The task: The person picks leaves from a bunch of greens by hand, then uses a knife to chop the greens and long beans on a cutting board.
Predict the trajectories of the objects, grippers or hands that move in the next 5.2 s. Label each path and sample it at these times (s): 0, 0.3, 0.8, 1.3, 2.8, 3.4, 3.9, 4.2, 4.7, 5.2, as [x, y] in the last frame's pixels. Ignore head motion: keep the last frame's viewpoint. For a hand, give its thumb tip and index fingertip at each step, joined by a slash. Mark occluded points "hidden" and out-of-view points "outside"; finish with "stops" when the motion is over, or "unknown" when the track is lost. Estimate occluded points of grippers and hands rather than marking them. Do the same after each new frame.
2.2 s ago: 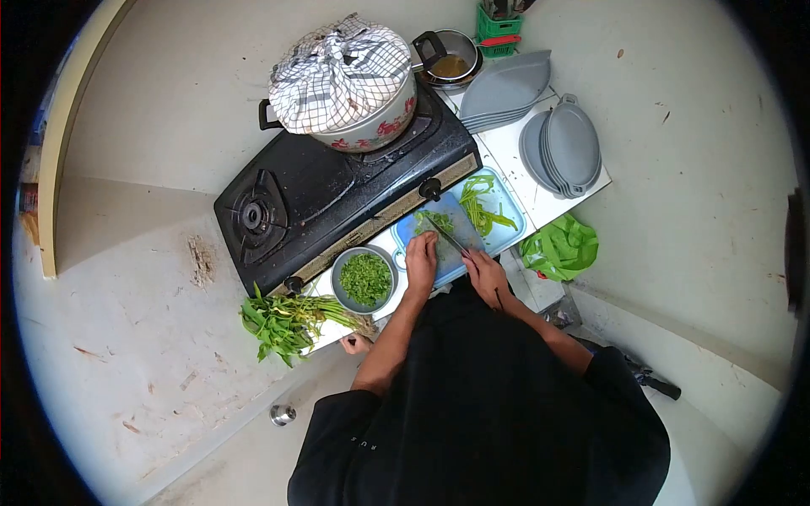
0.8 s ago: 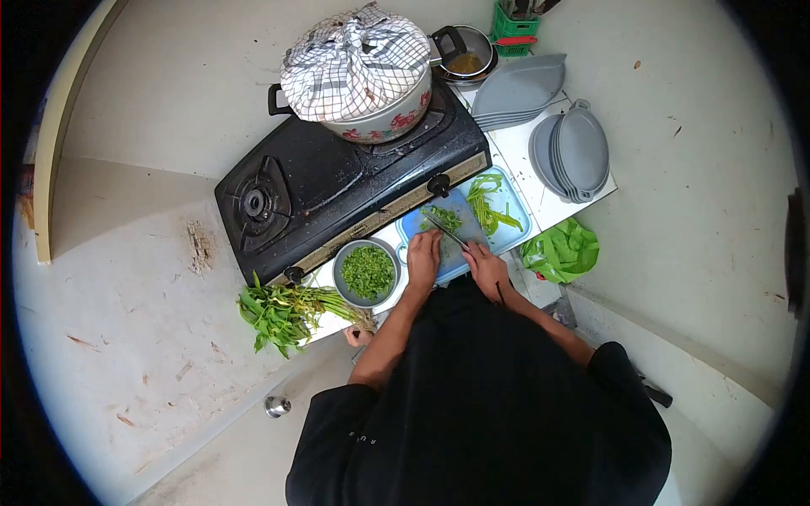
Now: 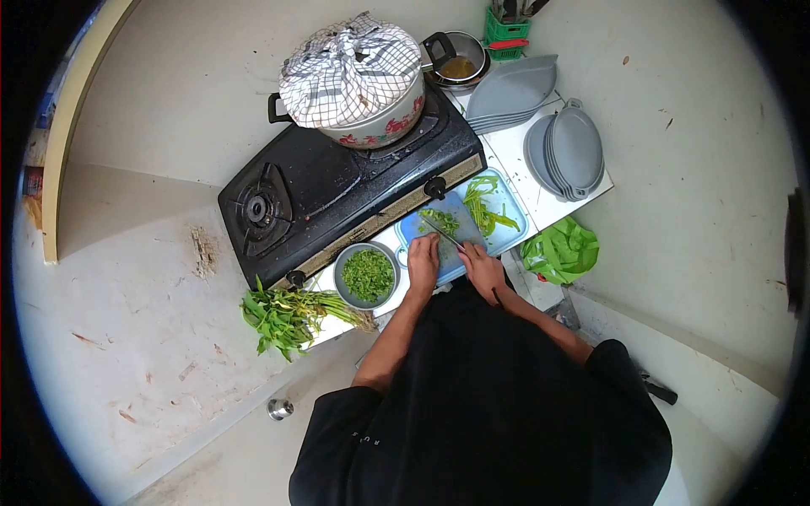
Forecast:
kitchen knife with red-black handle: [448, 237] [456, 240] [452, 242] [453, 240] [451, 244] [454, 243] [450, 243] [446, 244] [455, 245] [469, 255]
right hand: [461, 257]/[465, 248] [467, 258]/[469, 249] [464, 261]/[466, 252] [466, 258]/[469, 248] [464, 263]/[466, 251] [464, 260]/[466, 247] [463, 262]/[464, 250] [459, 261]/[460, 246] [465, 258]/[464, 255] [483, 265]/[490, 270]

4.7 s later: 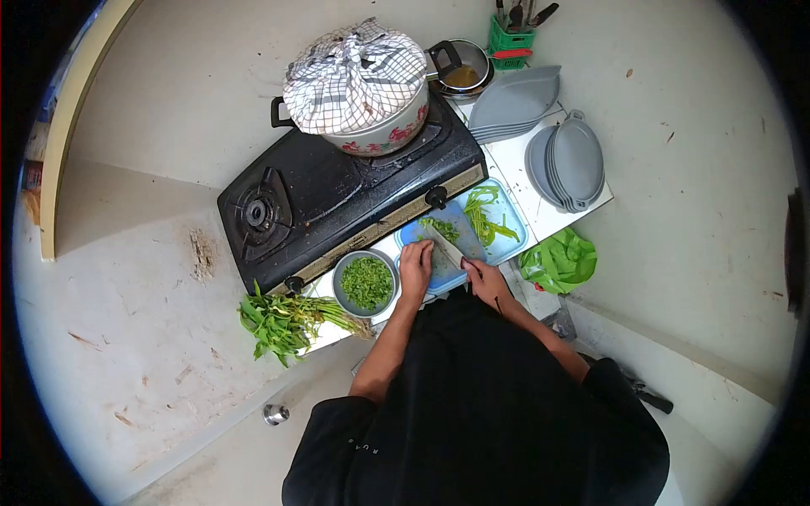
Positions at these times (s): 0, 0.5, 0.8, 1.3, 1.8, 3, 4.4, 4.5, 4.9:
kitchen knife with red-black handle: [454, 254] [468, 265] [473, 266] [477, 261] [476, 254] [464, 241] [468, 264] stops
left hand: [429, 249]/[428, 243] [430, 247]/[429, 242] [431, 248]/[430, 244] [435, 245]/[433, 241] [464, 245]/[459, 244] [439, 235]/[436, 231] [493, 227]/[491, 214] stops
right hand: [464, 267]/[464, 265] [482, 275]/[489, 280] [490, 276]/[496, 281] [494, 269]/[502, 271] [481, 263]/[495, 255] [483, 252]/[487, 254] [480, 266]/[477, 249] stops

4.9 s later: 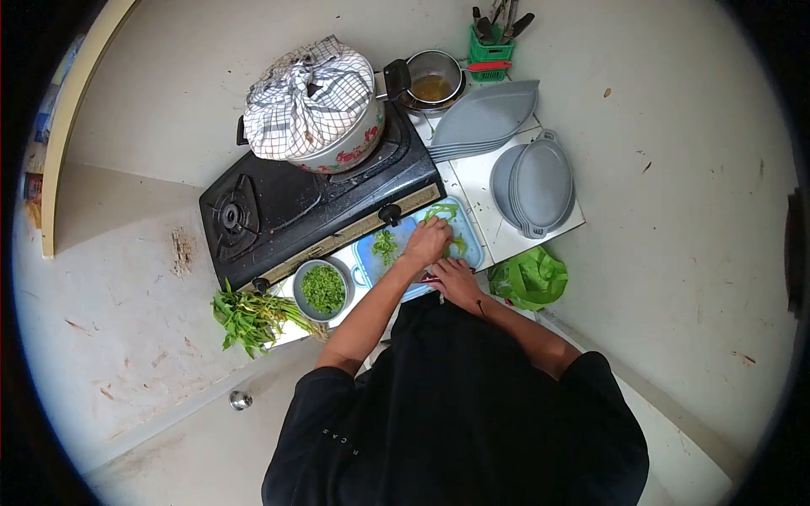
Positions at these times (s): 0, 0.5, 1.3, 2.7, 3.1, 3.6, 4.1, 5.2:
kitchen knife with red-black handle: [420, 278] [413, 261] [426, 263] stops
handful of long bean pieces: [451, 234] [440, 215] [437, 234] [432, 233] [433, 231] [430, 233] [426, 237] [410, 246]
left hand: [447, 244]/[446, 238] [434, 217]/[436, 217] [432, 237]/[432, 232] [426, 237]/[428, 239] [432, 236]/[431, 232] [428, 245]/[432, 237] [426, 244]/[427, 244] [407, 240]/[417, 238]
right hand: [431, 285]/[432, 271] [425, 272]/[429, 261] [441, 231]/[444, 234] [436, 223]/[436, 224] [436, 220]/[434, 221] [434, 219]/[431, 221] [425, 231]/[424, 228] [414, 253]/[410, 245]

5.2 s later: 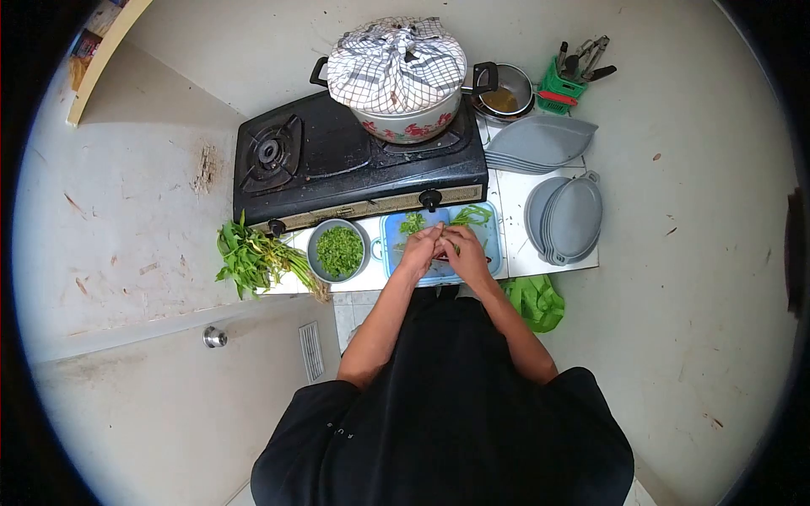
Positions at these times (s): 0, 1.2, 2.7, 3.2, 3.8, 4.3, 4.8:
kitchen knife with red-black handle: [439, 258] [441, 256] [449, 241] [444, 255] stops
handful of long bean pieces: [440, 235] [410, 246] stops
left hand: [440, 228]/[449, 229] [412, 247]/[412, 243] [420, 243]/[416, 239] [416, 247]/[416, 240] [417, 250]/[419, 241] [418, 253]/[418, 242] [415, 247]/[415, 243]
right hand: [444, 242]/[442, 233] [450, 264]/[453, 252] [470, 250]/[469, 248] [458, 267]/[461, 261] [456, 268]/[460, 257] [447, 265]/[453, 254] [454, 266]/[457, 256]

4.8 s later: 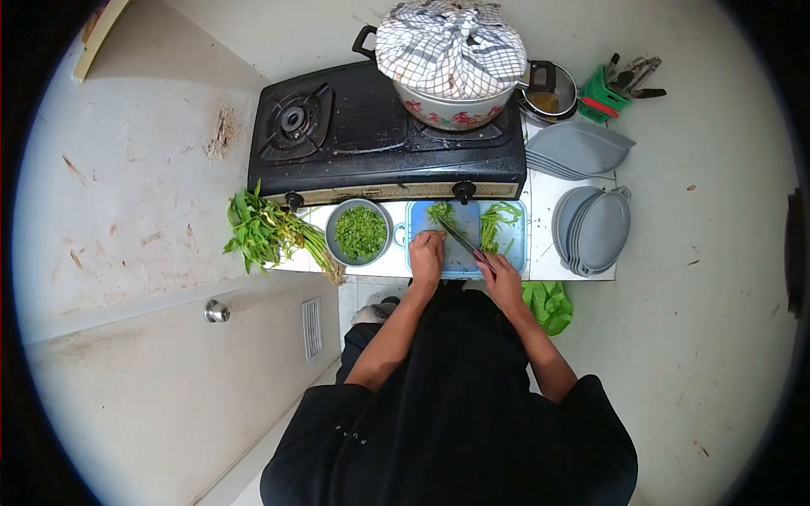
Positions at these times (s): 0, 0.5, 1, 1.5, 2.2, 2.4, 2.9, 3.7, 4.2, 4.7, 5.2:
left hand: [442, 238]/[442, 234] [441, 242]/[442, 236] [440, 239]/[440, 234] [438, 244]/[441, 234] [437, 246]/[441, 235] [434, 249]/[439, 235] [435, 246]/[439, 236] [431, 250]/[439, 237] stops
right hand: [481, 264]/[484, 253] [479, 264]/[483, 254] [479, 267]/[482, 257] [481, 268]/[483, 259] [471, 269]/[477, 261] [467, 264]/[470, 254] [469, 272]/[472, 262] [468, 272]/[472, 261] [466, 272]/[468, 261] [464, 267]/[466, 257] [465, 274]/[467, 263]

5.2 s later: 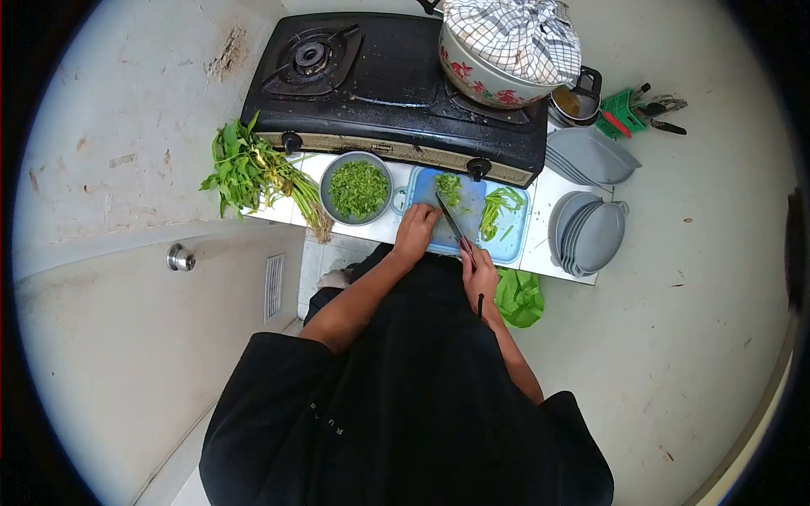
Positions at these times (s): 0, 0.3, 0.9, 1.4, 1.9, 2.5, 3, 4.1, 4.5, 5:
kitchen knife with red-black handle: [457, 230] [456, 222] [455, 228] [455, 234] [455, 230] [457, 226] [469, 226] [459, 216] [481, 226] [473, 236]
left hand: [428, 224]/[439, 211] [429, 223]/[438, 211] [429, 222]/[437, 212] [432, 217]/[434, 209] [432, 219]/[433, 213] [433, 220]/[437, 211] [439, 214]/[441, 205] [441, 216]/[442, 211] [447, 201]/[449, 193] [502, 199]/[502, 192]
right hand: [465, 253]/[469, 242] [462, 243]/[468, 233] [462, 247]/[466, 237] [464, 253]/[467, 241] [463, 249]/[467, 240] [464, 245]/[469, 237] [474, 246]/[479, 236] [464, 238]/[470, 229] [484, 248]/[487, 238] [481, 254]/[485, 242]

